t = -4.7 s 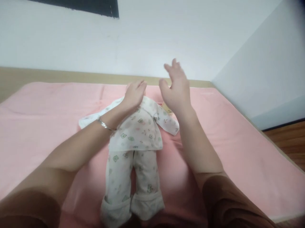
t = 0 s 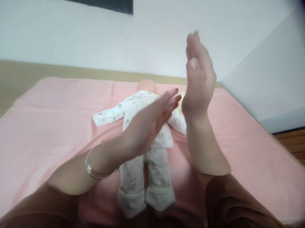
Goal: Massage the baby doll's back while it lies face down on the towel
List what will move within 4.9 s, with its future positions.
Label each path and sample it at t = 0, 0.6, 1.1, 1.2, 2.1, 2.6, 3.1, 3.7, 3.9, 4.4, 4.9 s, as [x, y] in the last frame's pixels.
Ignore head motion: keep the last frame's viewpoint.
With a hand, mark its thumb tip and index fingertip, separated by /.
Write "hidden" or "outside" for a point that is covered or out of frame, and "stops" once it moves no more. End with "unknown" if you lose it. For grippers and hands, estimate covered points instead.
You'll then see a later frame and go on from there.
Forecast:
baby doll in white patterned pajamas: [146, 139] [147, 135] stops
left hand: [158, 96]/[172, 92] [138, 103]/[141, 97] [137, 103]/[140, 97] [137, 103]/[140, 97] [137, 104]/[139, 97] [136, 103]/[139, 97] [136, 104]/[139, 98] [139, 102]/[136, 97] [142, 106]/[141, 99] [140, 102]/[140, 99] [144, 103]/[145, 104]
right hand: [188, 68]/[176, 46] [147, 105]/[151, 96] [147, 104]/[148, 94] [148, 105]/[149, 95] [148, 107]/[149, 97] [146, 109]/[145, 99] [143, 117]/[141, 105] [145, 111]/[148, 101] [147, 104]/[151, 98] [148, 107]/[151, 112] [148, 106]/[149, 111]

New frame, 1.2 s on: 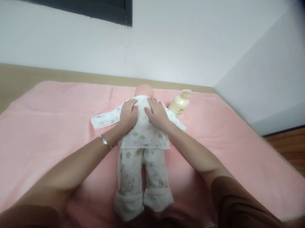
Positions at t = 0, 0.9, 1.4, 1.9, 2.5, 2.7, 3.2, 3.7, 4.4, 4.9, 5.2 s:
left hand: [136, 106]/[139, 101] [136, 107]/[138, 101] [135, 106]/[138, 101] [135, 107]/[138, 101] [138, 105]/[135, 100] [141, 109]/[140, 103] [139, 105]/[139, 103] [142, 106]/[143, 107] [144, 111]/[143, 103] [141, 102]/[142, 105] [143, 105]/[143, 105]
right hand: [146, 108]/[148, 98] [147, 110]/[147, 101] [145, 112]/[144, 103] [142, 120]/[140, 108] [143, 113]/[146, 104] [146, 107]/[149, 101] [146, 109]/[150, 115] [147, 109]/[147, 113] [148, 104]/[148, 104] [146, 106]/[148, 109] [147, 102]/[149, 103]

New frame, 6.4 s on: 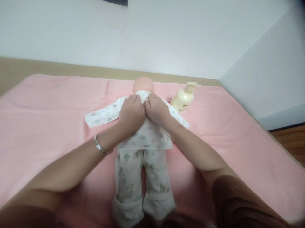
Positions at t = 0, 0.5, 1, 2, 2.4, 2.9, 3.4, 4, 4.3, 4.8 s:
left hand: [141, 105]/[141, 104] [139, 100]/[140, 104] [138, 101]/[140, 97] [140, 104]/[143, 104] [137, 99]/[137, 105] [139, 101]/[140, 106] [139, 103]/[140, 104] [136, 102]/[139, 98] [135, 102]/[140, 100] [136, 102]/[140, 102]
right hand: [147, 101]/[146, 100] [142, 104]/[144, 102] [146, 98]/[145, 91] [144, 100]/[147, 100] [144, 105]/[144, 106] [144, 104]/[147, 106] [146, 101]/[147, 99] [147, 99]/[148, 91] [142, 104]/[140, 91] [145, 103]/[145, 89]

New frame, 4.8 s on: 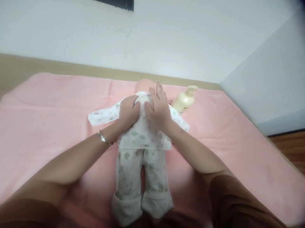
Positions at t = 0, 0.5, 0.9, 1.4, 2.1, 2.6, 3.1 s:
left hand: [138, 103]/[142, 103] [138, 103]/[142, 105] [138, 103]/[142, 105] [144, 87]/[149, 82] [172, 68]/[187, 85] [174, 71]/[184, 75] [166, 71]/[173, 78]
right hand: [147, 104]/[147, 90] [145, 106]/[142, 94] [143, 108]/[139, 100] [162, 93]/[158, 81] [179, 73]/[178, 90] [178, 74]/[176, 87] [178, 74]/[178, 84]

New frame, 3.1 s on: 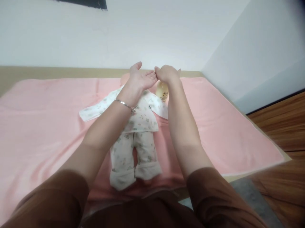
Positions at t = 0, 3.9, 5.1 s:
right hand: [154, 66]/[158, 76] [126, 83]/[122, 75] [109, 102]/[108, 69]

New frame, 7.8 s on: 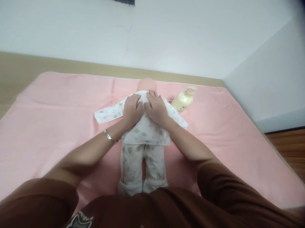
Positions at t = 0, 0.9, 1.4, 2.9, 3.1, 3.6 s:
left hand: [139, 102]/[142, 97] [140, 100]/[140, 96] [141, 102]/[143, 100] [142, 105]/[147, 99] [142, 101]/[148, 100] [140, 103]/[143, 96]
right hand: [147, 103]/[146, 94] [147, 107]/[151, 99] [146, 108]/[150, 99] [148, 103]/[150, 101] [146, 109]/[150, 103] [146, 104]/[150, 96]

